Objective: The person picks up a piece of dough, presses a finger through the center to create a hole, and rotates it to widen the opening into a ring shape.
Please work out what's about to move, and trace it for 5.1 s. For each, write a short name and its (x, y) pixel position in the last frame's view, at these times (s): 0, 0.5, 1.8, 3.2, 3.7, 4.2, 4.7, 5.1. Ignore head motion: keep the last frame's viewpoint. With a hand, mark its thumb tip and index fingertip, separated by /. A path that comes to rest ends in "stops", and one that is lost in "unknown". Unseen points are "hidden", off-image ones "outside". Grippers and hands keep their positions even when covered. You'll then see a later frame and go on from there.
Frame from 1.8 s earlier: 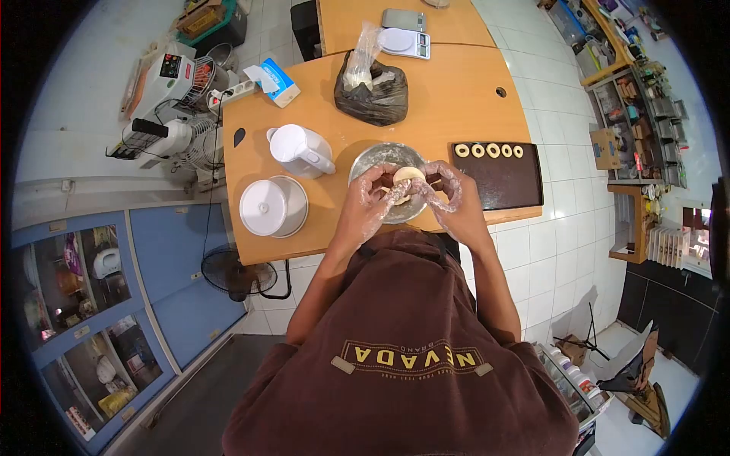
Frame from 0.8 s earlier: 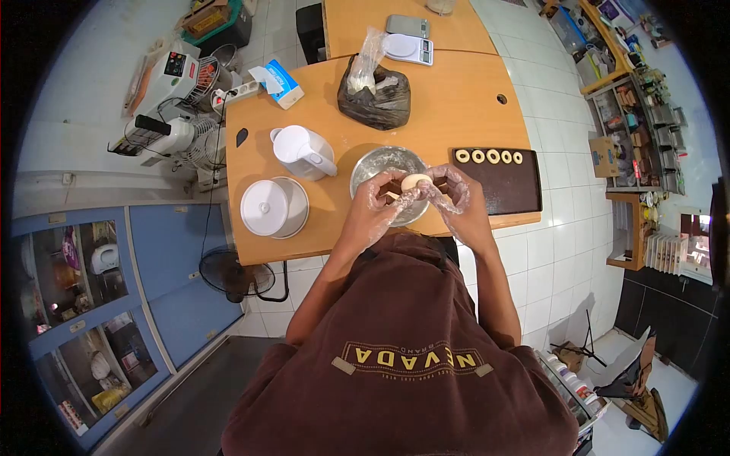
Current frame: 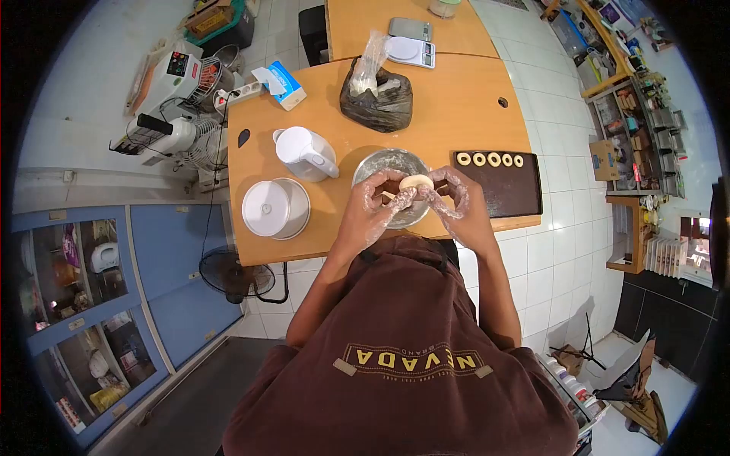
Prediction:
thin wooden stick: (389, 195) (391, 193) (405, 186) (394, 193) stops
right hand: (422, 193)/(425, 182) (424, 189)/(426, 178) (435, 185)/(435, 177) (424, 196)/(426, 185) (421, 198)/(423, 190) (422, 190)/(422, 181) (423, 195)/(425, 184) (423, 198)/(425, 185)

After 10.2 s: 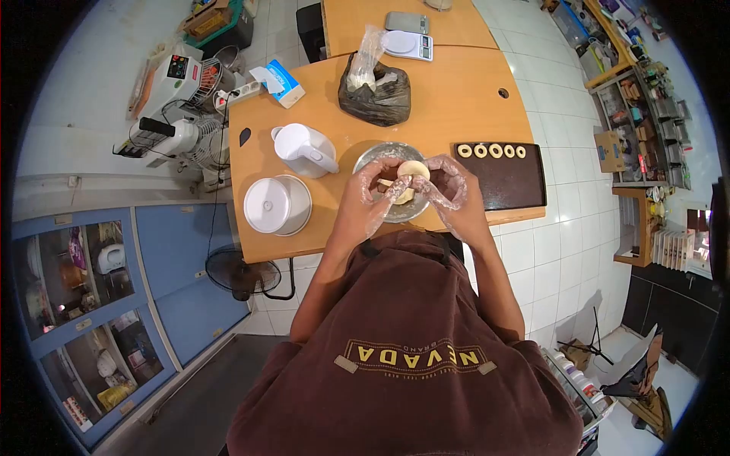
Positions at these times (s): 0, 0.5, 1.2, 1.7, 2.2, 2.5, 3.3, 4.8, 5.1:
pale dough ring: (413, 171) (417, 176) (417, 173) (429, 165) (453, 162) (459, 158) (468, 166) (455, 176) (468, 165)
thin wooden stick: (386, 182) (388, 188) (388, 189) (404, 180) (430, 169) (436, 170) hidden hidden hidden
left hand: (403, 185)/(403, 166) (407, 190)/(404, 171) (412, 187)/(408, 168) (426, 178)/(421, 160) (450, 174)/(444, 159) (457, 169)/(452, 154) (466, 177)/(459, 162) (443, 184)/(442, 167) (463, 178)/(460, 166)
right hand: (415, 185)/(419, 172) (421, 189)/(422, 174) (420, 185)/(421, 173) (434, 176)/(435, 164) (458, 171)/(458, 162) (464, 168)/(465, 158) (477, 172)/(474, 164) (468, 170)/(457, 157) (473, 175)/(467, 155)

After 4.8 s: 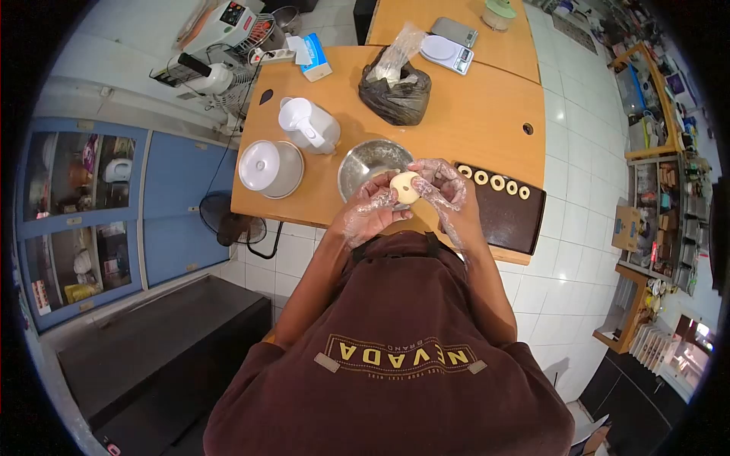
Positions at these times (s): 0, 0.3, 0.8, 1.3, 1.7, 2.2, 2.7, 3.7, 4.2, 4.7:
pale dough ring: (405, 187) (422, 180) (447, 187) (439, 183) stops
thin wooden stick: hidden hidden (421, 193) (411, 184) (407, 188) stops
left hand: (390, 192)/(401, 175) (412, 192)/(417, 179) (439, 199)/(441, 186) (430, 193)/(430, 175) (427, 200)/(431, 169) (433, 195)/(430, 176) (429, 194)/(427, 182) stops
right hand: (416, 184)/(412, 169) (421, 191)/(423, 170) (449, 194)/(454, 172) (439, 194)/(445, 172) (435, 194)/(444, 169) (439, 191)/(448, 164) (436, 193)/(446, 167) (437, 192)/(445, 167) (438, 192)/(446, 164) (441, 192)/(452, 162)

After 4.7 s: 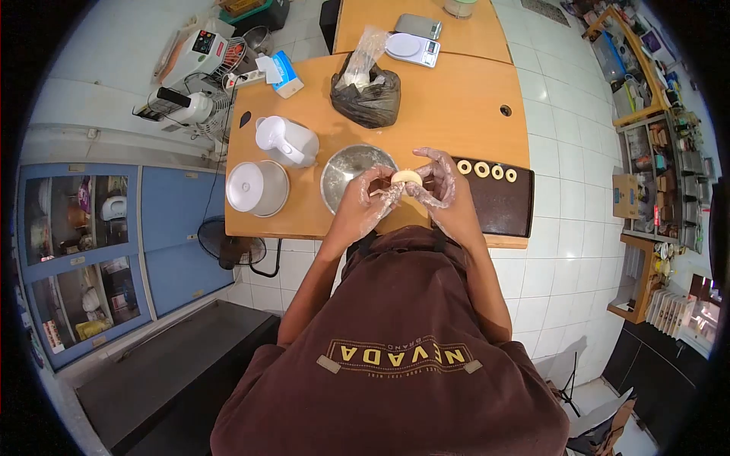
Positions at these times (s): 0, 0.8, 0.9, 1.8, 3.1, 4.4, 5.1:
left hand: (400, 190)/(399, 181) (395, 194)/(393, 168) (397, 197)/(396, 171) (394, 185)/(389, 163) (392, 189)/(395, 173) (386, 182)/(391, 166) (396, 189)/(396, 171)
right hand: (410, 187)/(416, 155) (407, 190)/(410, 161) (408, 188)/(413, 158) (410, 181)/(413, 156) (410, 183)/(415, 159) (413, 179)/(404, 164) (408, 184)/(411, 160)

